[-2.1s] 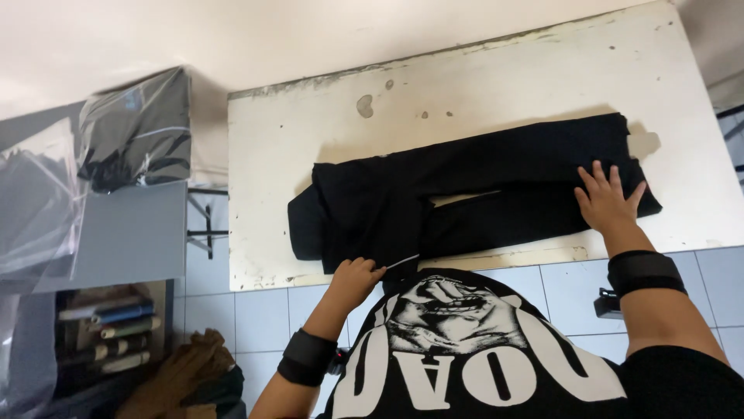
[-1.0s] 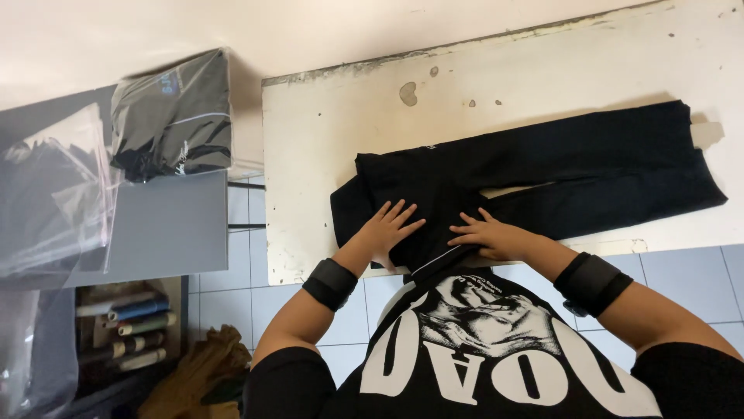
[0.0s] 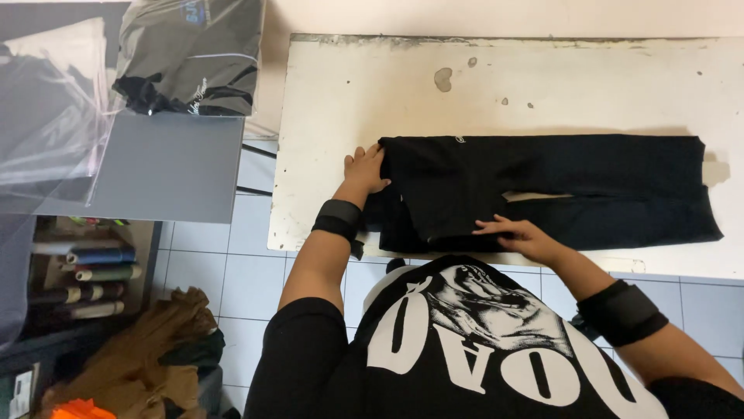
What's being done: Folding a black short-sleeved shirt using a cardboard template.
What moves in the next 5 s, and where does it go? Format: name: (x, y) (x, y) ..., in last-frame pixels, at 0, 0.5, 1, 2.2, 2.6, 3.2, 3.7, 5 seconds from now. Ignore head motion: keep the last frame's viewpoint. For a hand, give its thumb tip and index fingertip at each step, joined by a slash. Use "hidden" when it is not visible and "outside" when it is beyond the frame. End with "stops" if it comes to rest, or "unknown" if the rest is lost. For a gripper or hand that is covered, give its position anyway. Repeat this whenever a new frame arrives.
black short-sleeved shirt: (535, 186) (534, 191) (538, 190) (540, 195) (537, 195) (498, 191) (506, 191) (535, 183)
left hand: (387, 185)/(383, 148) (382, 139)/(379, 149) (408, 149)/(397, 131) (406, 204)/(397, 140) (407, 205)/(398, 140) (411, 202)/(403, 138) (415, 203)/(405, 138) (347, 204)/(334, 206)
right hand: (498, 243)/(481, 233) (478, 271)/(460, 262) (561, 200)/(557, 186) (707, 193)/(732, 206) (678, 194)/(694, 193) (558, 194)/(564, 190) (567, 199)/(569, 193) (635, 183)/(659, 158)

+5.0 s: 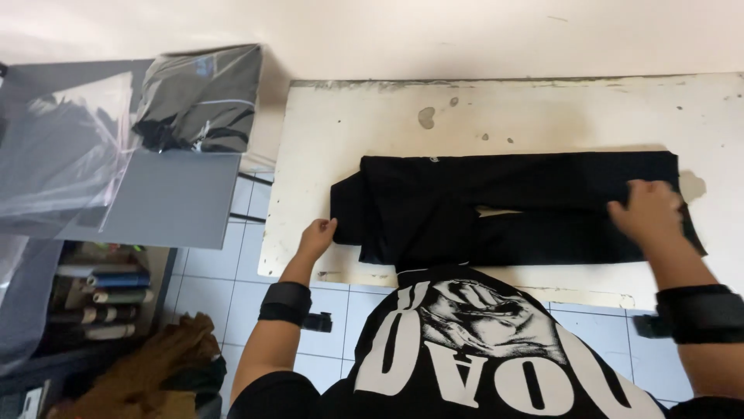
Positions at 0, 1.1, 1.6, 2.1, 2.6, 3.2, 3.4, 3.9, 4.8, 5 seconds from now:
black short-sleeved shirt: (511, 204) (510, 198) (565, 181) (578, 207) (578, 204) (541, 174) (509, 178) (499, 183) (531, 184) (537, 194)
cardboard folding template: (498, 212) (498, 212) hidden hidden hidden (533, 185) (529, 194) stops
left hand: (336, 220)/(325, 221) (368, 238)/(378, 222) (428, 221)/(452, 224) (457, 225)/(478, 227) (451, 226)/(471, 225) (360, 190)/(360, 181) (322, 197)/(311, 189) (383, 253)/(417, 216) (407, 218)/(422, 215) (423, 180)/(423, 193)
right hand: (610, 206)/(633, 183) (398, 249)/(398, 217) (566, 208)/(544, 205) (607, 242)/(591, 235) (607, 246)/(592, 234) (460, 235)/(463, 191) (424, 258)/(413, 221) (470, 252)/(434, 230) (482, 228)/(473, 215) (484, 196)/(488, 193)

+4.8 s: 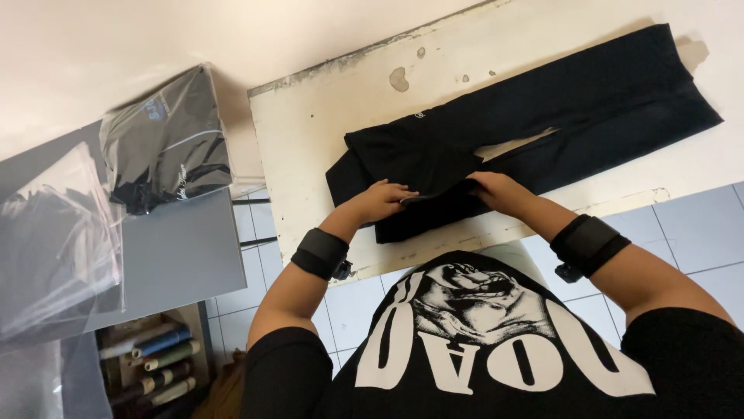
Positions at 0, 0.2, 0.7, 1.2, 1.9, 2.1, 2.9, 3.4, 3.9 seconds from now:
black short-sleeved shirt: (511, 134) (521, 141) (537, 144) (539, 141) (538, 141) (536, 145) (531, 138) (523, 158) (540, 165)
cardboard folding template: (509, 147) (509, 147) (509, 147) (509, 147) (509, 147) (509, 147) (509, 147) (509, 147) (539, 168)
left hand: (399, 207)/(413, 199) (403, 164)/(407, 176) (409, 185)/(394, 162) (419, 199)/(411, 164) (404, 203)/(418, 184) (402, 204)/(415, 187) (378, 203)/(379, 203) (380, 198)/(372, 189) (377, 212)/(369, 205)
right hand: (476, 195)/(463, 185) (467, 161)/(472, 156) (472, 182)/(465, 164) (470, 156)/(469, 145) (469, 160)/(465, 155) (467, 158)/(465, 147) (488, 182)/(480, 153) (657, 139)/(679, 120) (686, 130)/(698, 113)

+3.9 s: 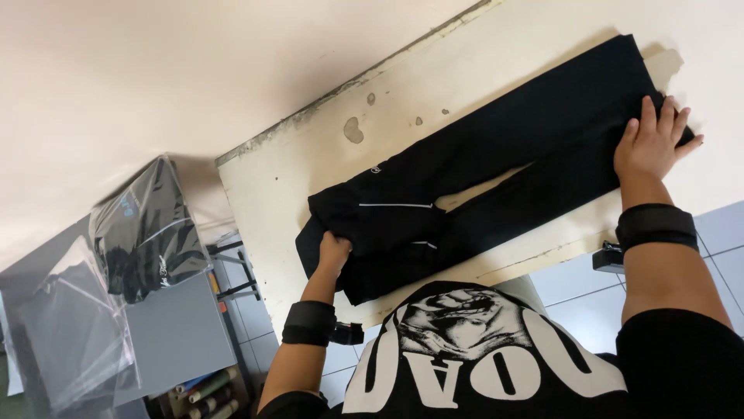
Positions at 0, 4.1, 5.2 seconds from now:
black short-sleeved shirt: (494, 175) (430, 154) (430, 154)
cardboard folding template: (479, 190) (83, 322) (83, 322)
left hand: (348, 240)/(340, 233) (182, 361)/(168, 356) (335, 278)/(328, 263)
right hand: (635, 120)/(647, 98) (567, 162)/(594, 146) (570, 162)/(571, 135)

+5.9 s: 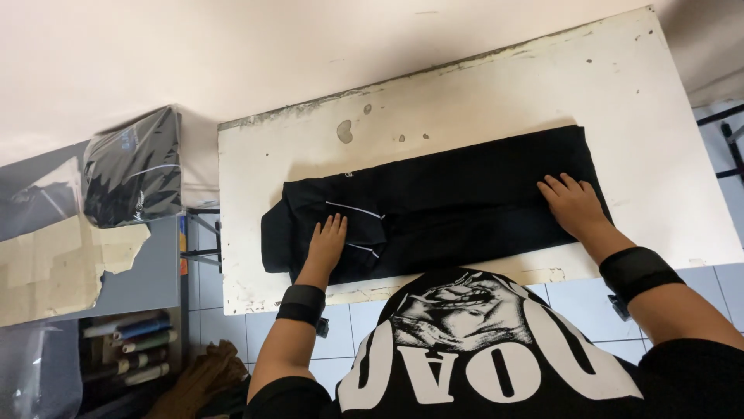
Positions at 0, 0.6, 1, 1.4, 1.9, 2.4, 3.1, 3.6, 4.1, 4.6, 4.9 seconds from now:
black short-sleeved shirt: (436, 206) (437, 208) (427, 209) (435, 222) (427, 221) (427, 226) (412, 214) (404, 210) (419, 244) (412, 236) (418, 238)
left hand: (337, 239)/(344, 219) (338, 249)/(345, 230) (339, 238)/(334, 213) (337, 224)/(315, 196) (331, 203)/(308, 172) (374, 263)/(359, 234) (427, 302)/(445, 280) (460, 367)/(466, 334) (515, 297)/(514, 280) (491, 312)/(496, 276) (492, 299)/(498, 270)
right hand: (553, 202)/(539, 184) (581, 219)/(562, 199) (573, 192)/(565, 173) (541, 194)/(540, 163) (541, 208)/(548, 171) (559, 209)/(574, 169) (552, 211)/(556, 194) (546, 217)/(548, 212) (532, 224)/(541, 230) (533, 203)/(513, 201) (535, 203)/(516, 227)

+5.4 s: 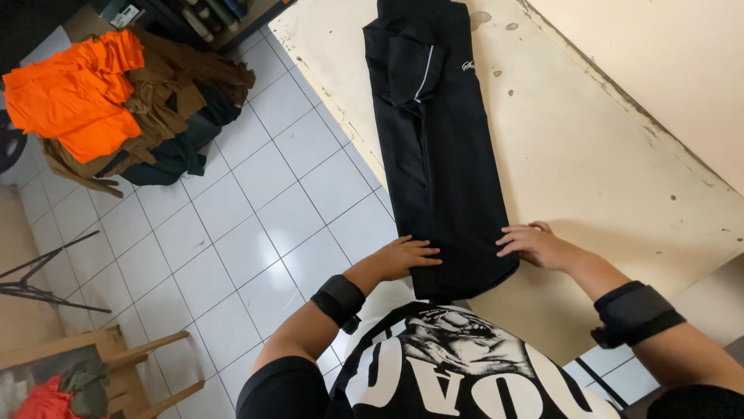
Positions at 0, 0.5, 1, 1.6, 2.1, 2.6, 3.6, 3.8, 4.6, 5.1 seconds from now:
black short-sleeved shirt: (439, 151) (440, 121) (438, 125) (433, 117) (425, 119) (433, 149) (467, 172) (467, 159) (471, 147) (477, 152)
left hand: (416, 270)/(440, 263) (406, 179)/(408, 176) (412, 173)/(412, 163) (408, 210)/(398, 212) (405, 232)/(382, 194) (395, 247)/(419, 234) (419, 133)/(415, 120) (418, 131)/(416, 115) (443, 156)/(442, 117) (436, 206)/(456, 157)
right hand: (518, 256)/(500, 254) (508, 167)/(498, 177) (497, 182)/(509, 179) (487, 192)/(507, 174) (470, 213)/(479, 183) (494, 242)/(479, 224) (522, 149)/(528, 148) (529, 130)/(538, 123) (500, 124)/(521, 100) (462, 152)/(487, 121)

